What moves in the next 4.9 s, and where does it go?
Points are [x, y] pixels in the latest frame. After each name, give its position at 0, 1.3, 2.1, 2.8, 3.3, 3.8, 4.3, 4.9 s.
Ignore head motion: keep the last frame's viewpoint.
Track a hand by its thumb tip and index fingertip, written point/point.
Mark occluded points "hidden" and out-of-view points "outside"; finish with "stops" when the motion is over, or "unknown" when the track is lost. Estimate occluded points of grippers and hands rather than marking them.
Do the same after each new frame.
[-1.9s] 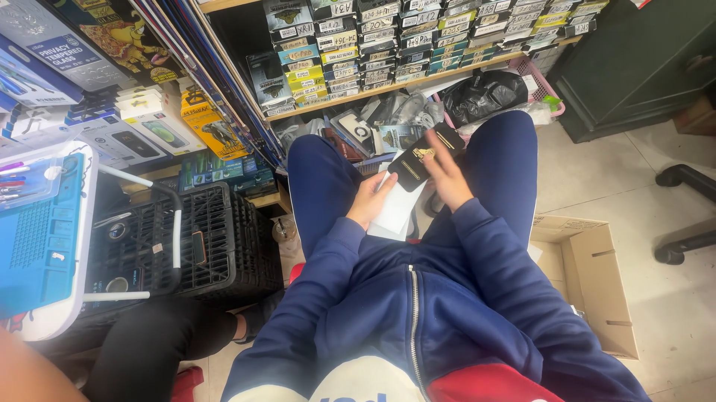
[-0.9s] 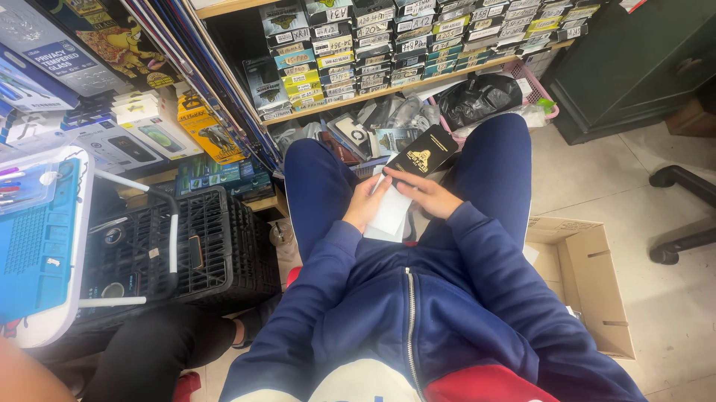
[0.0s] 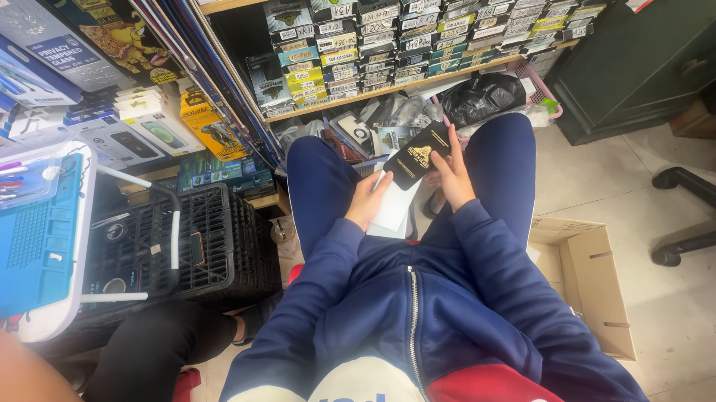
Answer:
black screen protector with gold logo: [421, 155] [418, 160] [428, 165] [422, 162] [422, 161] [421, 156] [409, 147] [405, 146]
left hand: [398, 172]/[398, 171] [394, 176]/[398, 179] [403, 179]/[405, 180] [399, 177]/[401, 177] [400, 175]/[400, 173] [398, 171]/[397, 169] [385, 167]/[390, 169] [382, 168]/[383, 168]
right hand: [435, 153]/[451, 128] [434, 153]/[442, 131] [442, 150]/[460, 124] [432, 155]/[448, 130] [438, 153]/[452, 128] [427, 155]/[430, 134] [399, 184]/[389, 179] [399, 185]/[387, 172]

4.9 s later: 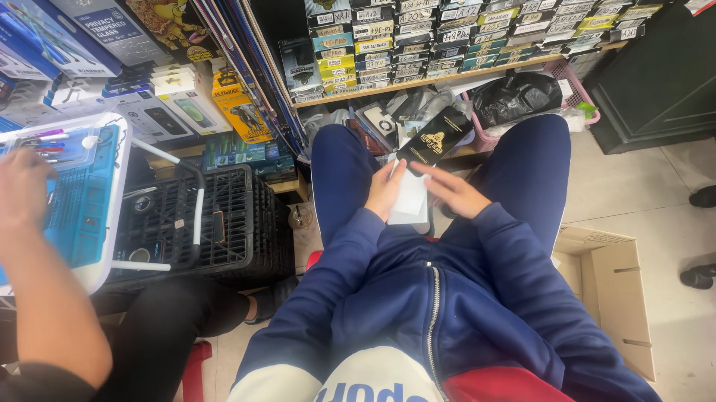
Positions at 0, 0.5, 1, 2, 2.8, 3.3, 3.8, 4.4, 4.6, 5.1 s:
black screen protector with gold logo: [434, 141] [449, 151] [452, 154] [447, 150] [445, 147] [439, 143] [439, 143] [444, 147] [442, 146] [449, 149]
left hand: [407, 161]/[408, 161] [420, 165]/[419, 164] [427, 166]/[426, 166] [423, 164]/[422, 164] [417, 164]/[418, 164] [412, 163]/[415, 162] [412, 162]/[414, 161] [419, 163]/[419, 163] [415, 164]/[416, 163] [420, 168]/[418, 167]
right hand: [424, 179]/[413, 165] [472, 145]/[489, 124] [439, 160]/[434, 142] [454, 152]/[459, 132] [431, 170]/[423, 158] [424, 187]/[413, 175] [440, 160]/[436, 144] [458, 151]/[477, 126] [422, 178]/[414, 164] [462, 152]/[461, 148]

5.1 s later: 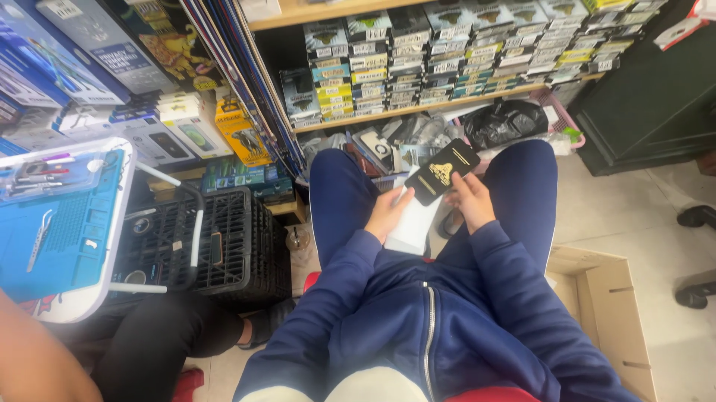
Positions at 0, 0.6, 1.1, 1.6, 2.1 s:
left hand: [414, 190]/[413, 189] [416, 185]/[419, 191] [415, 188]/[417, 188] [416, 185]/[418, 187] [405, 188]/[407, 203]
right hand: [454, 174]/[454, 171] [442, 178]/[438, 180] [443, 177]/[439, 178] [443, 178]/[440, 177] [462, 171]/[471, 186]

